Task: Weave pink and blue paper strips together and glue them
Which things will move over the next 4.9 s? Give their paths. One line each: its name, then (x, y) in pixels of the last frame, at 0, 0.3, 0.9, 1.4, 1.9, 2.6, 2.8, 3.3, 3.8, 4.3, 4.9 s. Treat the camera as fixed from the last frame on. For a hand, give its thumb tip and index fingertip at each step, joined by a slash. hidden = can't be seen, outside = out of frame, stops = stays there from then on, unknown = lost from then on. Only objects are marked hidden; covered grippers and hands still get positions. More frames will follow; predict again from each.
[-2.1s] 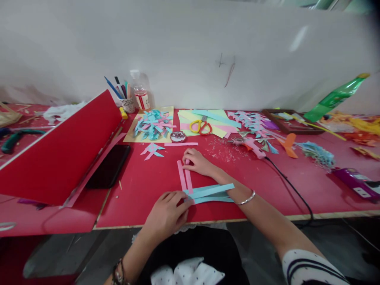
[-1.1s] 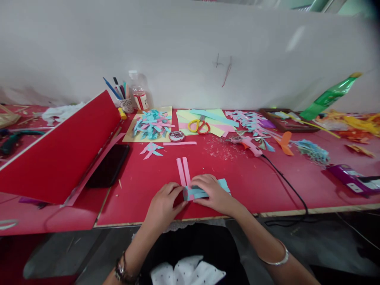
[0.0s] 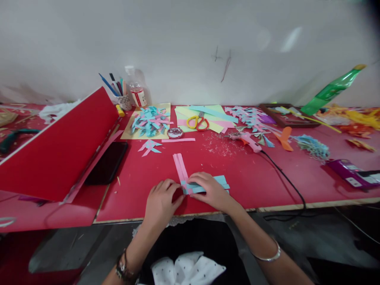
right hand: (190, 195)/(187, 184) (190, 196)/(187, 184) (192, 193)/(188, 183) (191, 193)/(188, 183) (189, 191)/(188, 186) (192, 187)/(188, 186) (193, 187)/(188, 186) (189, 189)/(187, 184) (192, 187)/(187, 183) (193, 186)/(189, 184) (189, 195)/(186, 185)

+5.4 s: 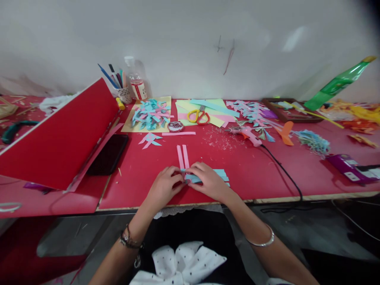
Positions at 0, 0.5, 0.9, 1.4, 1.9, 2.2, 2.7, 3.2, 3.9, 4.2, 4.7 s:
left hand: (183, 183)/(184, 183) (182, 183)/(183, 182) (182, 183)/(185, 177) (182, 183)/(184, 176) (182, 182)/(183, 174) (182, 182)/(182, 173) (183, 183)/(181, 179) (183, 184)/(182, 177) (184, 182)/(184, 178) stops

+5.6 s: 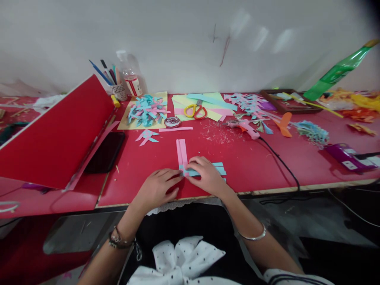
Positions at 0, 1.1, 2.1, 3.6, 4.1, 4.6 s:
left hand: (176, 188)/(183, 178) (184, 195)/(189, 176) stops
right hand: (188, 176)/(186, 170) (185, 157)/(178, 151) (182, 143)/(181, 142) (179, 145)/(178, 136) (179, 144)/(182, 145) (178, 144)/(180, 146)

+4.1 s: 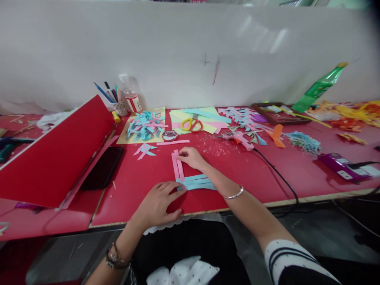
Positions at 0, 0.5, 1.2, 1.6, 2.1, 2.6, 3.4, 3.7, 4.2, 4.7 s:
left hand: (180, 209)/(187, 190) (180, 209)/(188, 190) (179, 210)/(187, 191) (179, 210)/(187, 191) (179, 210)/(187, 191) (179, 210)/(187, 191) (178, 210)/(187, 190) (179, 209)/(187, 191) (180, 214)/(186, 191) (185, 201)/(185, 185)
right hand: (176, 157)/(180, 158) (176, 157)/(178, 159) (177, 158)/(176, 151) (179, 157)/(177, 155) (180, 155)/(176, 156) (182, 154)/(177, 155) (188, 173)/(184, 174) (190, 190)/(191, 183) (193, 189)/(195, 186) (211, 180)/(215, 183)

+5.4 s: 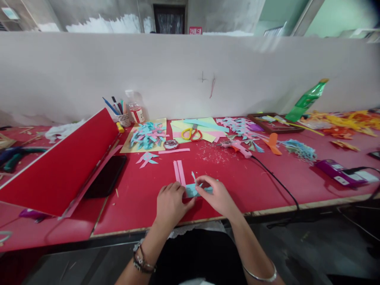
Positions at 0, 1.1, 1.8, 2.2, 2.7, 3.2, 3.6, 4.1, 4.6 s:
left hand: (194, 198)/(184, 197) (186, 201)/(184, 200) (185, 200)/(184, 199) (193, 201)/(184, 199) (187, 192)/(184, 195) (186, 191)/(183, 195) (188, 192)/(183, 194) (186, 191)/(183, 193) (184, 190)/(182, 194)
right hand: (198, 188)/(196, 185) (213, 191)/(212, 183) (216, 188)/(222, 174) (212, 186)/(214, 174) (194, 179)/(194, 170) (205, 193)/(206, 188) (202, 189)/(198, 187) (194, 192)/(183, 189) (206, 187)/(206, 177)

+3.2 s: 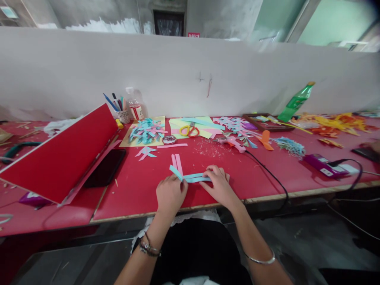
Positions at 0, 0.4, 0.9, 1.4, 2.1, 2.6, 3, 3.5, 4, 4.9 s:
woven pink and blue paper strips: (183, 178) (184, 178) (182, 177) (182, 177) (182, 176) (180, 173) stops
left hand: (183, 180)/(180, 185) (185, 181)/(180, 184) (183, 180)/(180, 183) (181, 179)/(179, 184) (182, 180)/(180, 183) (185, 177)/(179, 182) (183, 172)/(176, 180) (181, 173)/(178, 181) stops
right hand: (201, 183)/(203, 179) (198, 177)/(195, 176) (191, 179)/(180, 177) (202, 177)/(202, 169) (190, 172)/(184, 169) (186, 174)/(179, 173) (187, 173)/(180, 174) (188, 147)/(182, 145) (185, 145)/(183, 145) unknown

